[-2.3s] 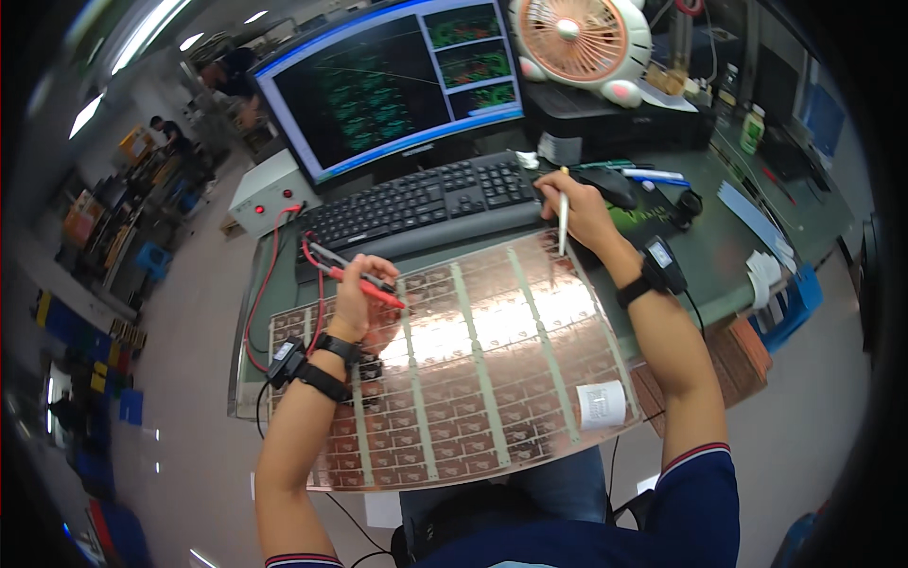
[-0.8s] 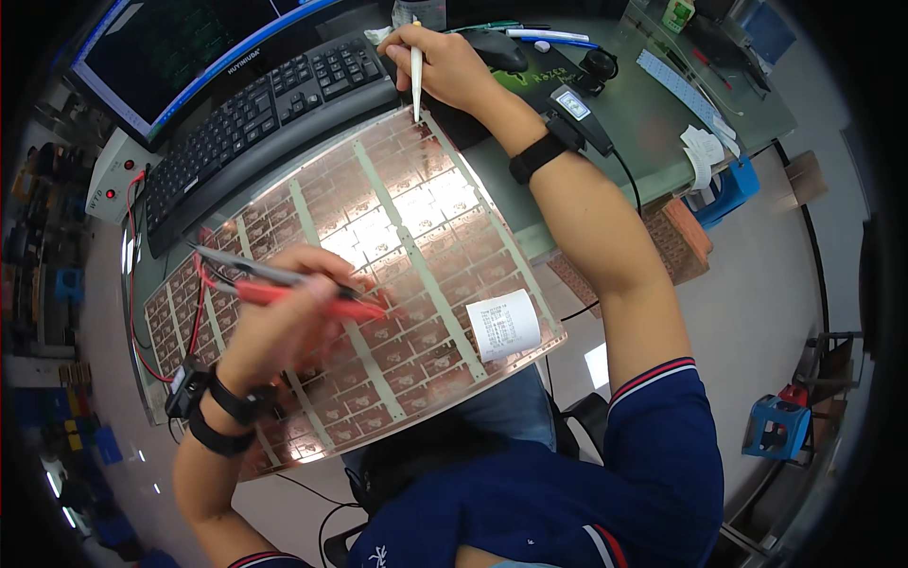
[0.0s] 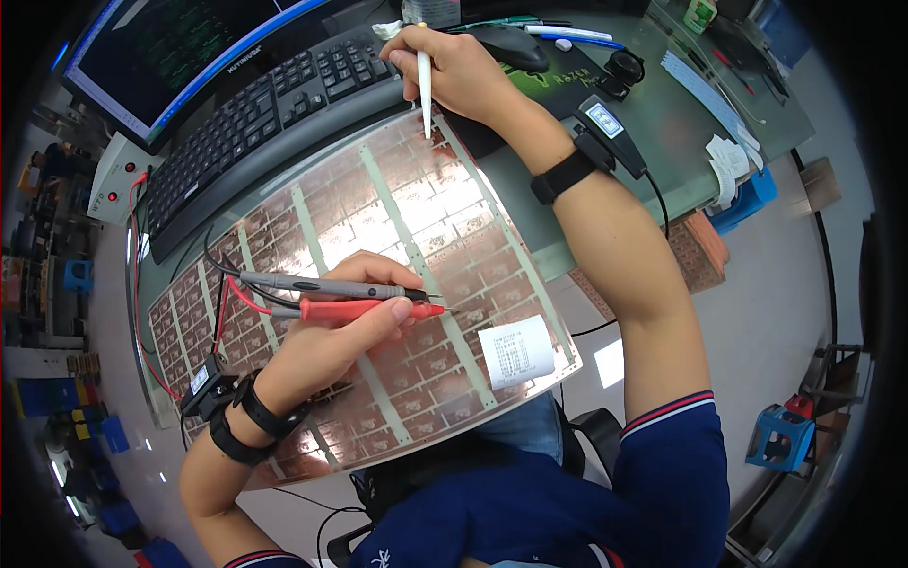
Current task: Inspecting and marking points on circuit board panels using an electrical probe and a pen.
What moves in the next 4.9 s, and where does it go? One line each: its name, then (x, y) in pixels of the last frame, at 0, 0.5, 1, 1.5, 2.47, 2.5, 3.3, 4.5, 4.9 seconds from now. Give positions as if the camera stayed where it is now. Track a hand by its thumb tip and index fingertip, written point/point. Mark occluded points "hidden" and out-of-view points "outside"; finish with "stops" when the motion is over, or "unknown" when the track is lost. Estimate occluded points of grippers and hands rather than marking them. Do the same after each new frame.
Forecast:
red and gray test probes: (352, 298) (328, 250) (328, 250) (325, 252) (328, 260) (328, 260) (326, 261) (185, 224) (138, 278)
white pen with yellow tip: (424, 82) (425, 94) (421, 104) (423, 111) (418, 112) (418, 112) (418, 113) (427, 100) (433, 89)
left hand: (409, 301)/(413, 283) (381, 248)/(382, 237) (379, 256)/(382, 239) (375, 260)/(381, 241) (380, 266)/(383, 250) (380, 266)/(383, 250) (380, 269)/(382, 252) (168, 199)/(202, 194) (122, 261)/(146, 253)
right hand: (394, 57)/(390, 54) (388, 67)/(384, 64) (375, 85)/(375, 79) (378, 84)/(375, 80) (375, 84)/(373, 78) (375, 84)/(373, 78) (374, 83)/(372, 78) (394, 77)/(389, 78) (400, 67)/(398, 71)

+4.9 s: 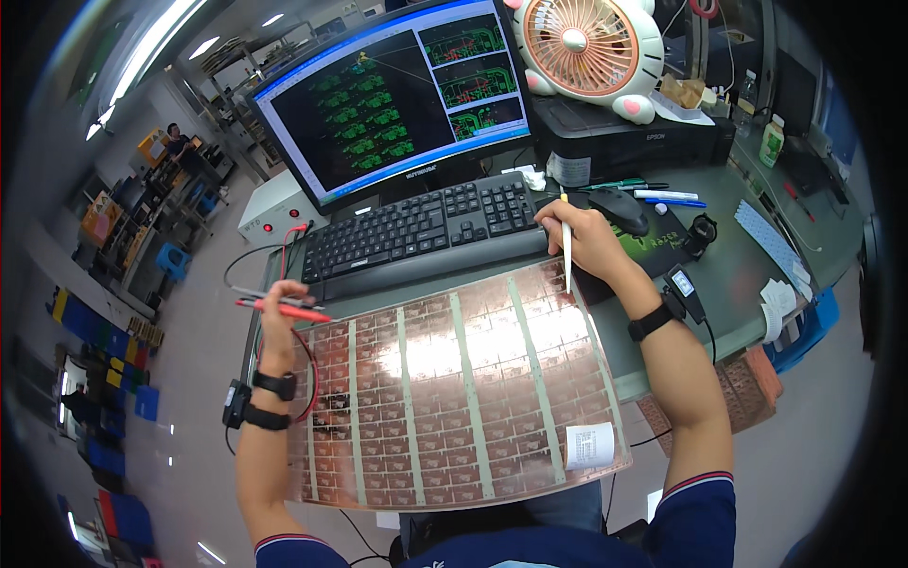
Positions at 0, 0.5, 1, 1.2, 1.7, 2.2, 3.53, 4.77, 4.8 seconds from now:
copper circuit board panel: (451, 390) (451, 390) (430, 396) (427, 416) (704, 207) (659, 280) (622, 300) (632, 304) (634, 305)
red and gray test probes: (284, 305) (232, 377) (230, 376) (231, 375) (242, 366) (270, 349) (253, 412) stops
white pen with yellow tip: (566, 243) (622, 340) (573, 491) (647, 506) (689, 473) (691, 476) (686, 475) (703, 459) (704, 460)
left hand: (276, 286)/(300, 290) (216, 358)/(230, 364) (216, 357)/(230, 362) (215, 358)/(230, 362) (227, 350)/(241, 353) (283, 342)/(283, 356) outside unknown
right hand: (545, 221)/(543, 222) (582, 318)/(577, 298) (560, 473)/(539, 456) (641, 464)/(629, 449) (696, 425)/(707, 394) (683, 439)/(692, 410) (671, 441)/(683, 414) (689, 424)/(695, 394) (689, 424)/(694, 394)

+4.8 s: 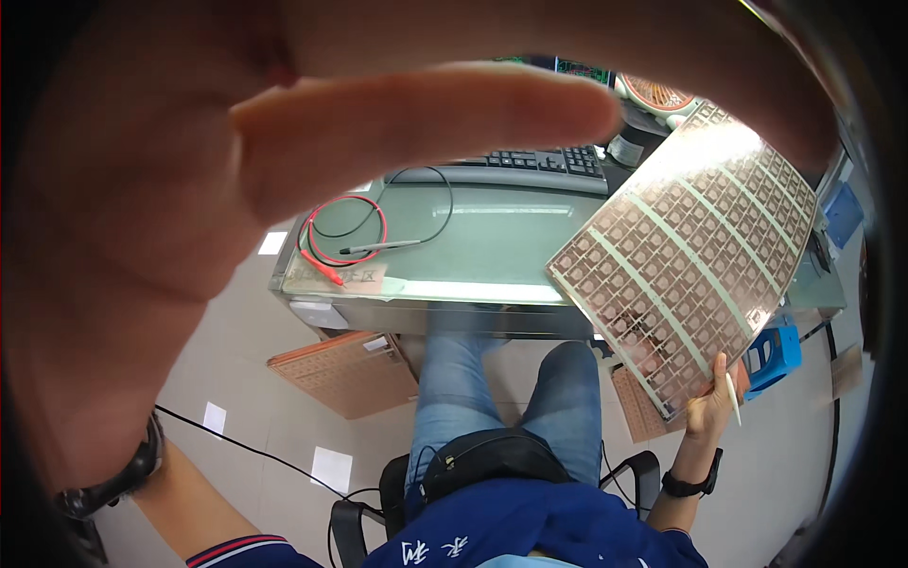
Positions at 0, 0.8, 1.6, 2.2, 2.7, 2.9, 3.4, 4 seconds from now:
copper circuit board panel: (691, 258) (689, 269) (678, 264) (670, 270) (674, 282) (675, 275) (667, 274) (634, 243)
red and gray test probes: (348, 260) (348, 260) (348, 260) (384, 210) (356, 171) (408, 118) (422, 190) (352, 106)
white pen with yellow tip: (732, 393) (737, 402) (738, 395) (720, 408) (714, 415) (717, 408) (700, 405) (638, 373)
right hand: (724, 358)/(725, 340) (728, 362)/(727, 345) (725, 358)/(717, 344) (711, 367)/(706, 355) (710, 373)/(702, 359) (713, 369)/(700, 353) (682, 383)/(676, 359) (621, 343)/(601, 334)

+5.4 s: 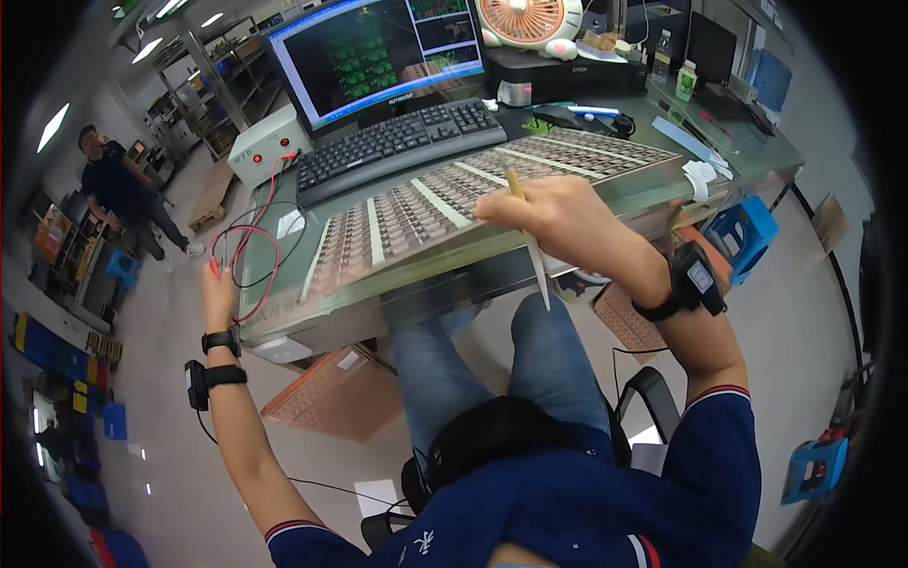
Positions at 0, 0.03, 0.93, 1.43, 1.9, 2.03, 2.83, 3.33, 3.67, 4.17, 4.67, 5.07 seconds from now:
copper circuit board panel: (475, 196) (474, 196) (480, 241) (486, 240) (472, 240) (485, 239) (477, 233) (478, 238) (474, 243) stops
red and gray test probes: (220, 267) (220, 266) (325, 261) stops
white pen with yellow tip: (529, 237) (527, 231) (553, 289) (586, 263) (589, 258) (590, 257) (596, 249) (601, 252) (598, 250) (606, 236) (618, 216) (616, 233)
left hand: (227, 268)/(218, 259) (226, 269)/(217, 261) (261, 205)/(271, 185) unknown
right hand: (513, 223)/(494, 213) (511, 214)/(492, 204) (524, 292)/(520, 267) (556, 260)/(548, 238) (551, 253)/(543, 234) (562, 253)/(554, 235) (566, 240)/(558, 223) (572, 245)/(564, 227) (570, 239)/(562, 223) (578, 226)/(569, 212) (593, 206)/(587, 194) (593, 222)/(589, 210)

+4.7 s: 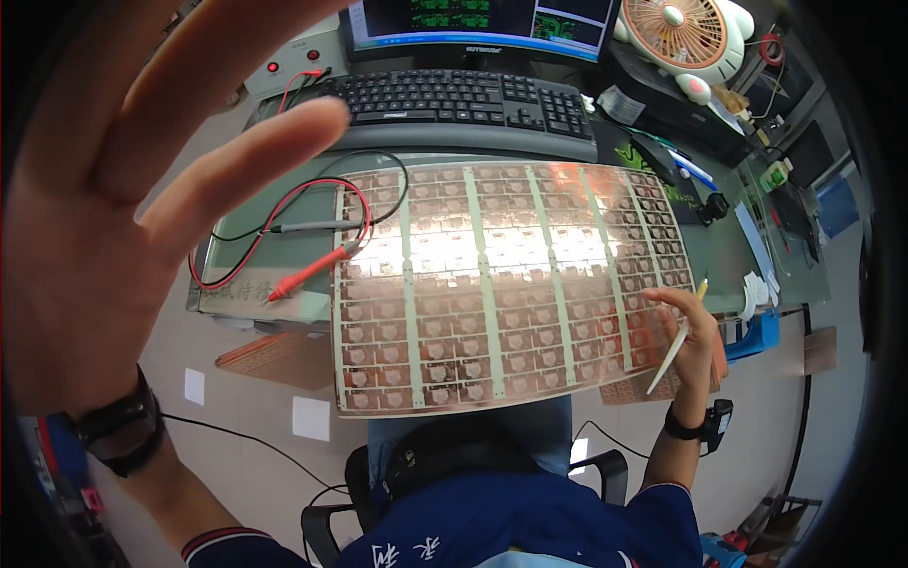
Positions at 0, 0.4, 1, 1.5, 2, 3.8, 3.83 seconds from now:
copper circuit board panel: (511, 284) (514, 283) (516, 281) (540, 231) (520, 180) (518, 274) (519, 274)
red and gray test probes: (312, 253) (312, 253) (289, 200) (250, 358) (289, 332) (251, 291) (253, 291)
white pen with yellow tip: (678, 338) (666, 354) (620, 401) (682, 343) (695, 273) (604, 398) (604, 397)
right hand: (659, 311)/(661, 295) (649, 326)/(652, 311) (580, 406)/(598, 374) (675, 301)/(677, 291) (681, 245)/(686, 239) (576, 385)/(598, 366) (580, 381)/(601, 361)

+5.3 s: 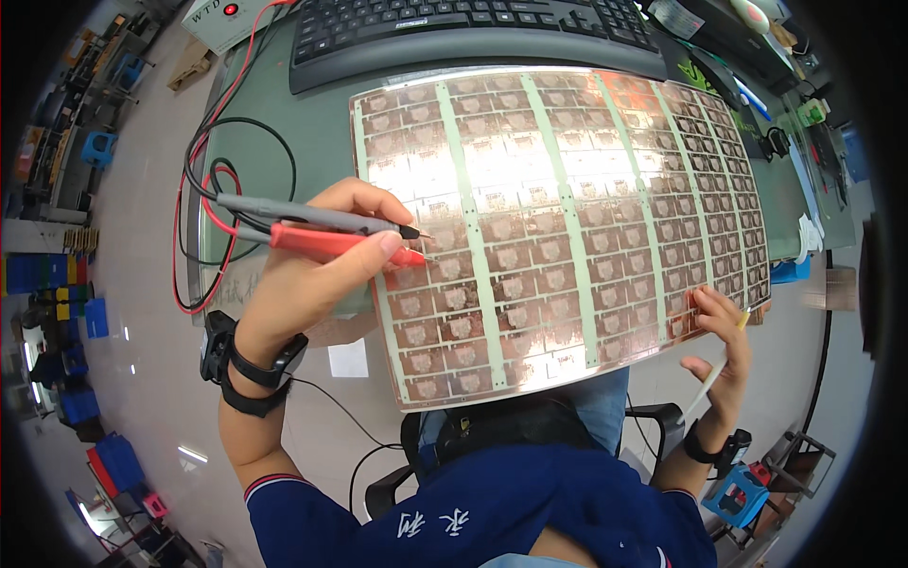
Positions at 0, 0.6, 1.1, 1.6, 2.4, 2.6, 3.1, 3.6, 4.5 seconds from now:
red and gray test probes: (329, 234) (334, 203) (339, 195) (338, 178) (332, 196) (336, 191) (338, 189) (336, 193) (321, 179)
white pen with yellow tip: (715, 369) (776, 162) (757, 149) (767, 185) (541, 269) (539, 283) (546, 275) (560, 271) (665, 269)
left hand: (395, 235)/(398, 216) (390, 211)/(396, 198) (395, 209)/(403, 194) (400, 198)/(404, 187) (363, 154)/(394, 219) (364, 152)/(395, 215) (364, 149)/(395, 212) (365, 149)/(394, 213) (351, 134)/(385, 165)
right hand: (680, 366)/(704, 316) (768, 133)/(766, 121) (744, 123)/(746, 109) (717, 147)/(684, 137) (488, 266)/(500, 256) (492, 272)/(505, 262) (498, 269)/(512, 262) (502, 266)/(520, 260) (615, 255)/(595, 224)

